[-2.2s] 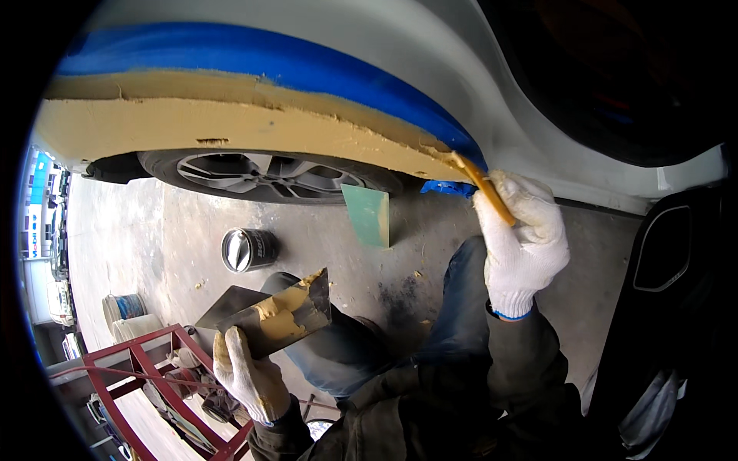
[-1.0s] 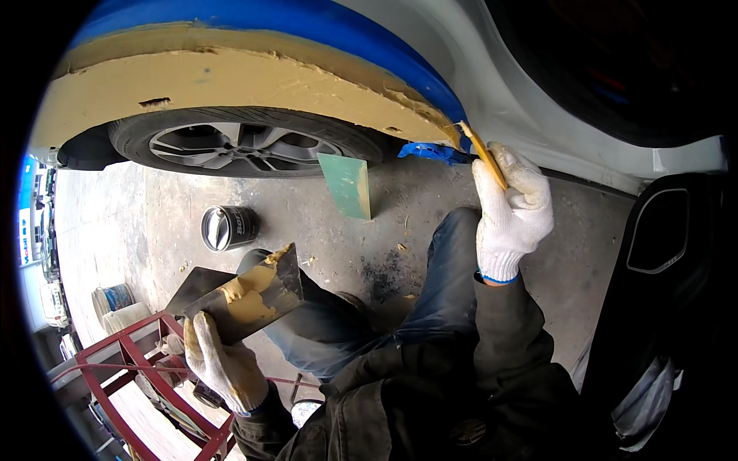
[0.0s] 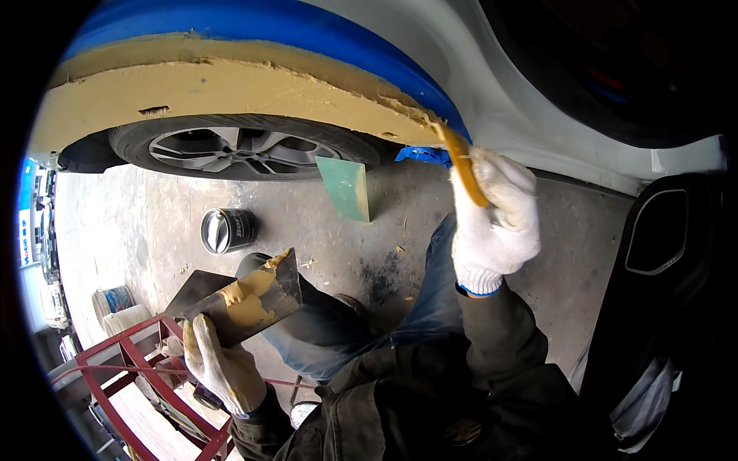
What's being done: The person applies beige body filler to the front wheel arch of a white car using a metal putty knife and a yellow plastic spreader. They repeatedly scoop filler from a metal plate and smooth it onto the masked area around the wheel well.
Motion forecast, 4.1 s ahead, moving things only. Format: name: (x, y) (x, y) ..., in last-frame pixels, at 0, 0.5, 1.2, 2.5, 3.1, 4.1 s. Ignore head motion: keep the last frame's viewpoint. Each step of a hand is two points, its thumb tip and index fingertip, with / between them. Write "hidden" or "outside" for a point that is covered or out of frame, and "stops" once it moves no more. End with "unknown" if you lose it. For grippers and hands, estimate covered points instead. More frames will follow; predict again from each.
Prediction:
yellow plastic spreader: (461, 164) (472, 152) (489, 169) (474, 174) (482, 176) (421, 340)
metal putty knives with beige filler: (241, 301) (242, 298) (240, 301) (239, 310) (239, 314) (279, 338)
left hand: (206, 330)/(188, 313) (205, 327)/(188, 313) (214, 330)/(193, 312) (212, 342)/(192, 326) (212, 349)/(194, 329) (218, 326)/(231, 304)
right hand: (454, 173)/(481, 162) (463, 166)/(489, 156) (486, 180)/(504, 170) (471, 179)/(483, 172) (479, 182)/(493, 175) (424, 348)/(426, 310)

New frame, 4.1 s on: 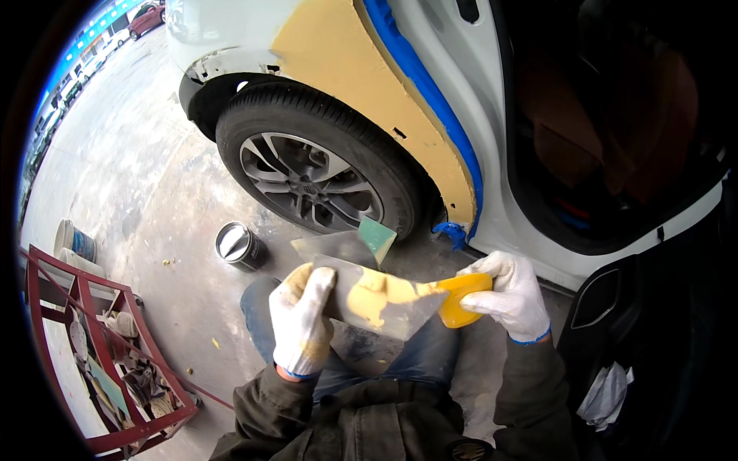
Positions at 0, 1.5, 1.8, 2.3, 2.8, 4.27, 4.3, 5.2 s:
yellow plastic spreader: (462, 298) (478, 202) (480, 209) (482, 221) (478, 208) (479, 210) (479, 211) (479, 233)
metal putty knives with beige filler: (367, 293) (312, 307) (312, 307) (316, 306) (311, 308) (308, 309) (308, 309) (316, 311)
left hand: (322, 270)/(332, 263) (270, 300)/(278, 294) (272, 297)/(280, 293) (274, 296)/(283, 293) (270, 300)/(276, 296) stops
right hand: (466, 300)/(467, 281) (482, 218)/(481, 200) (484, 226)/(483, 207) (484, 234)/(485, 218) (478, 224)/(482, 205) (480, 227)/(482, 206) (481, 228)/(483, 207) (483, 247)/(482, 230)

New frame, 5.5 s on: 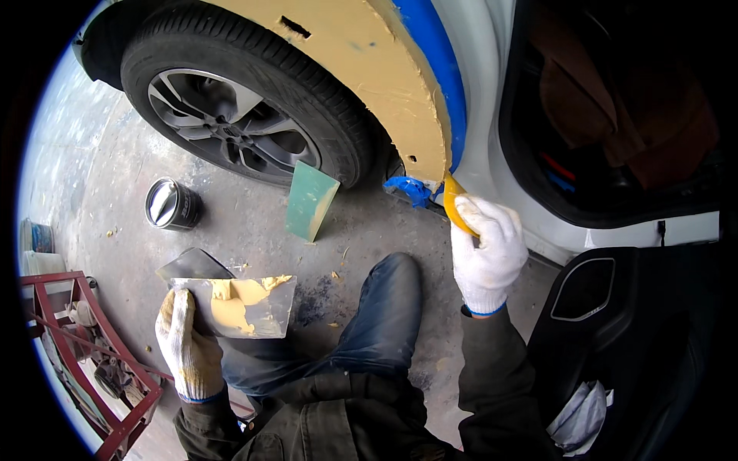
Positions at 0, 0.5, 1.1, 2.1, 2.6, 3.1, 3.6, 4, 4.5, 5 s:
yellow plastic spreader: (455, 204) (458, 200) (452, 199) (452, 183) (458, 141) (453, 153) (456, 180) (454, 190) (459, 169) (456, 140)
right hand: (460, 220)/(464, 203) (456, 218)/(464, 200) (452, 218)/(456, 199) (458, 205)/(463, 190) (466, 172)/(473, 147) (460, 187)/(459, 153) (459, 206)/(463, 180) (452, 213)/(460, 191) (455, 193)/(468, 178) (458, 175)/(466, 150)

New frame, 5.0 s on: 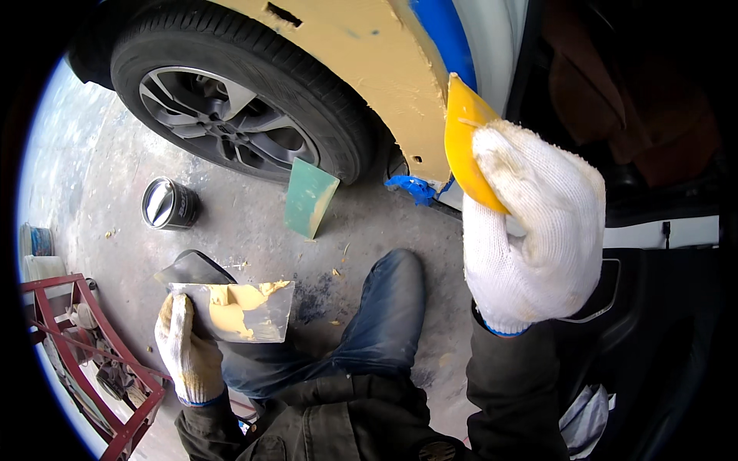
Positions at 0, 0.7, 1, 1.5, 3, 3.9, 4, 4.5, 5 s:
yellow plastic spreader: (468, 141) (464, 177) (464, 185) (462, 193) (466, 222) (387, 302) (391, 309) (469, 204) (463, 197)
metal putty knives with beige filler: (232, 305) (233, 304) (234, 305) (234, 304) (247, 300) (296, 282) (289, 278) (245, 287) (244, 288)
left hand: (179, 310)/(175, 291) (191, 313)/(183, 292) (191, 311)/(182, 289) (188, 311)/(185, 292) (206, 298)/(207, 281) (245, 278)/(256, 264) (233, 273)/(244, 258) (199, 284)/(208, 281) (203, 292)/(207, 283)
right hand: (470, 178)/(481, 153) (463, 204)/(472, 185) (464, 209)/(470, 192) (461, 212)/(467, 197) (465, 227)/(473, 217) (398, 322)/(390, 319) (405, 317)/(405, 313) (459, 219)/(482, 205) (449, 220)/(471, 205)

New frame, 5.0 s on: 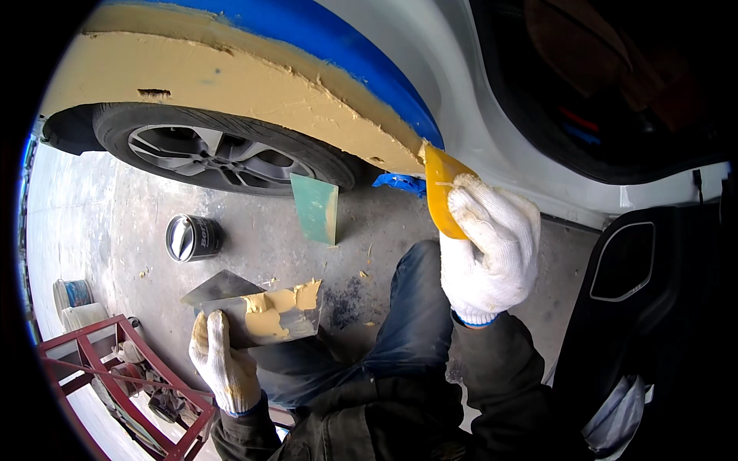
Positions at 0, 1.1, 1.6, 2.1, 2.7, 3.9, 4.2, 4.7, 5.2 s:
yellow plastic spreader: (445, 189) (429, 163) (398, 138) (429, 166) (426, 144) (427, 166) (436, 176) (444, 187) (448, 196)
left hand: (217, 320)/(222, 311) (206, 314)/(217, 310) (205, 316)/(217, 306) (208, 316)/(218, 310) (206, 315)/(215, 313) (204, 314)/(216, 310) (206, 313)/(216, 308) (211, 314)/(218, 304) (203, 315)/(217, 307)
right hand: (438, 215)/(451, 198) (444, 196)/(439, 171) (425, 181)/(401, 152) (433, 199)/(429, 177) (447, 185)/(430, 156) (442, 203)/(426, 180) (444, 205)/(436, 185) (445, 214)/(445, 188) (452, 213)/(449, 200)

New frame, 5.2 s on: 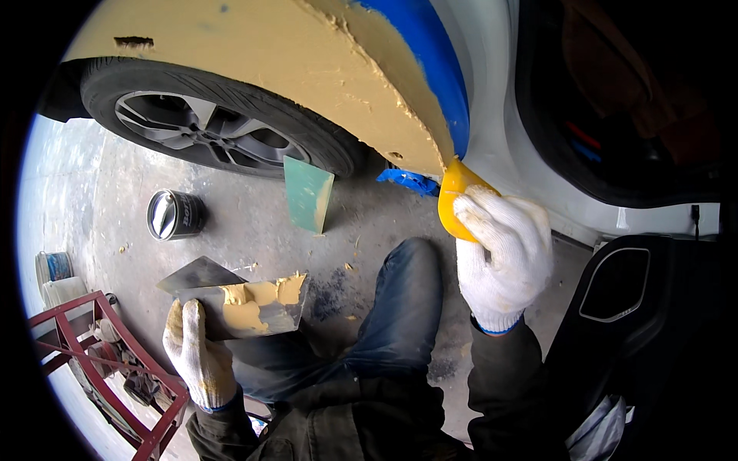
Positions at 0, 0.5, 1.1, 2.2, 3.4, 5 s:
yellow plastic spreader: (460, 199) (456, 202) (461, 212) (390, 315) (465, 225) (461, 210)
metal putty knives with beige filler: (235, 302) (234, 302) (235, 302) (281, 319) (241, 325) (237, 326)
left hand: (181, 304)/(196, 296) (188, 306)/(193, 296) (186, 306)/(191, 294) (229, 303)/(246, 310) (201, 329)/(203, 318) (186, 326)/(195, 317)
right hand: (461, 218)/(463, 205) (457, 224)/(458, 201) (471, 225)/(470, 210) (398, 324)/(394, 300) (462, 234)/(474, 223) (461, 212)/(472, 196)

